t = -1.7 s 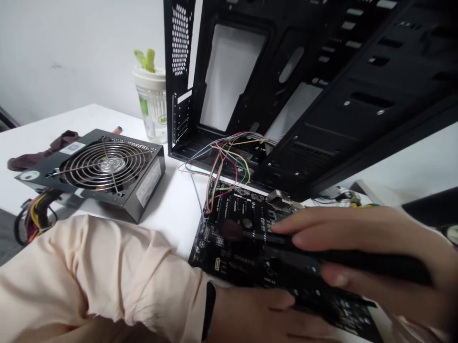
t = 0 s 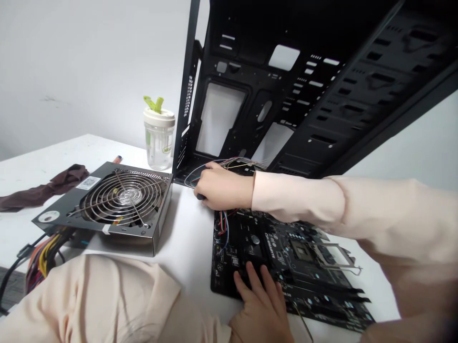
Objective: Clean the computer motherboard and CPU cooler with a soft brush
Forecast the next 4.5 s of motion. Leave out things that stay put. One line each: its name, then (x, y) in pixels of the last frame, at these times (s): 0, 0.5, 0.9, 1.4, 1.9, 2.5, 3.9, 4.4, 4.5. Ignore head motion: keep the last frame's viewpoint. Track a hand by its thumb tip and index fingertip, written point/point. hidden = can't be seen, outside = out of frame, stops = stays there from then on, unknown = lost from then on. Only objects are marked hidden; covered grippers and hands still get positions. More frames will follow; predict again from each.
black-handled soft brush: (203, 197) (273, 209) (287, 206) (311, 205) (301, 251) (204, 237) hidden (334, 197) (344, 198)
left hand: (280, 303)/(277, 284) (279, 302)/(273, 280) (276, 298)/(269, 281) (271, 301)/(272, 280) (266, 311)/(268, 283) (272, 305)/(267, 277) (275, 308)/(273, 280) (281, 310)/(276, 283) (283, 309)/(275, 283)
right hand: (206, 199)/(205, 201) (252, 213)/(245, 220) (283, 197)/(286, 205) (310, 199)/(296, 203) (316, 284)/(281, 273) (216, 244)/(201, 245) unknown

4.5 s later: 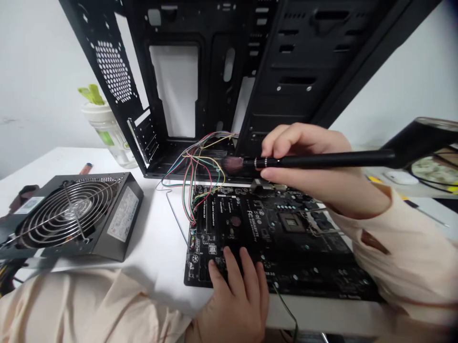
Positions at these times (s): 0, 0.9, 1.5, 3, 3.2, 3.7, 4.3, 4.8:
black-handled soft brush: (304, 162) (246, 184) (235, 194) (221, 201) (220, 206) (221, 223) (227, 252) (231, 205)
right hand: (255, 171)/(276, 164) (229, 190)/(224, 192) (225, 194)/(213, 190) (212, 204)/(209, 204) (213, 207)/(207, 208) (214, 221)/(211, 226) (215, 250)/(219, 255) (217, 223)/(217, 220)

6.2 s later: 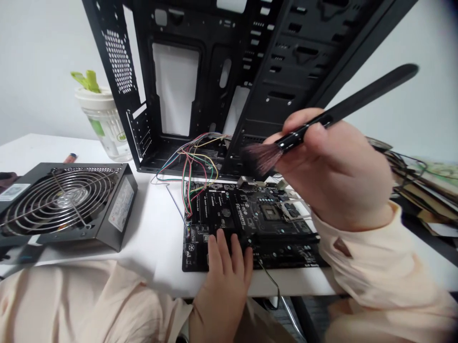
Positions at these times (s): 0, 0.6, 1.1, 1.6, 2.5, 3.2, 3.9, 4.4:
black-handled soft brush: (326, 119) (398, 102) (420, 138) (441, 174) (326, 197) (315, 212) stops
left hand: (248, 269)/(248, 248) (239, 267)/(249, 247) (241, 264)/(250, 248) (254, 296)/(249, 251) (281, 293)/(256, 257) (272, 277)/(265, 245) stops
right hand: (295, 127)/(290, 129) (405, 82)/(371, 90) unknown

